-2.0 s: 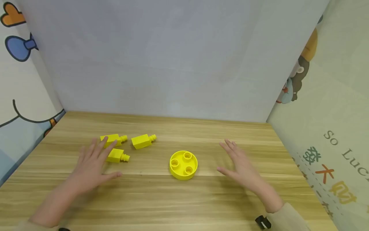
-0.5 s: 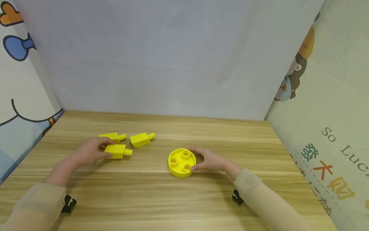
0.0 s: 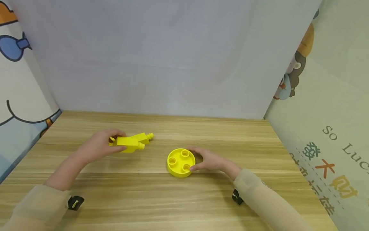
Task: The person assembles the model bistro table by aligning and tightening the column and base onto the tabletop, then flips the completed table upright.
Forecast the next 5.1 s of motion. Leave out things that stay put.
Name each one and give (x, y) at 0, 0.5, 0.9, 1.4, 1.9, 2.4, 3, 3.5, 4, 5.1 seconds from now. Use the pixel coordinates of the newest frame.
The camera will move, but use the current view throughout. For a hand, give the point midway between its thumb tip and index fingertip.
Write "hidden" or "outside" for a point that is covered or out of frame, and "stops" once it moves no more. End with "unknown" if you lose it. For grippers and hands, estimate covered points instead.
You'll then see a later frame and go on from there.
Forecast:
yellow table leg with threaded tip: (130, 144) (147, 143) (159, 144) (167, 148) (170, 153) stops
left hand: (127, 141) (145, 139) (157, 140) (167, 145) (172, 148) (174, 148) (175, 147) (173, 148) (170, 146) (172, 146)

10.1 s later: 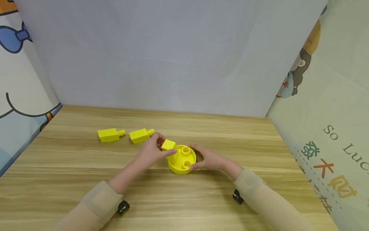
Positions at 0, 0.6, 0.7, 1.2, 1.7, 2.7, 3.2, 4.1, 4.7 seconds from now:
yellow table leg with threaded tip: (171, 150) (174, 150) (173, 150) (174, 147) (174, 148) (179, 156) (180, 154) (175, 157) (174, 156)
left hand: (170, 144) (173, 141) (172, 141) (174, 141) (175, 144) (180, 150) (182, 150) (175, 152) (176, 152)

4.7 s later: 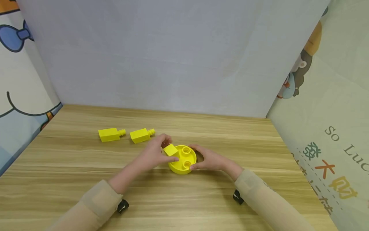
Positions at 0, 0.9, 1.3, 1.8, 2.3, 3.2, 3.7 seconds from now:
yellow table leg with threaded tip: (172, 153) (171, 153) (171, 153) (170, 153) (170, 151) (174, 155) (180, 159)
left hand: (174, 149) (172, 147) (169, 144) (147, 132) (139, 131) (138, 135) (136, 135)

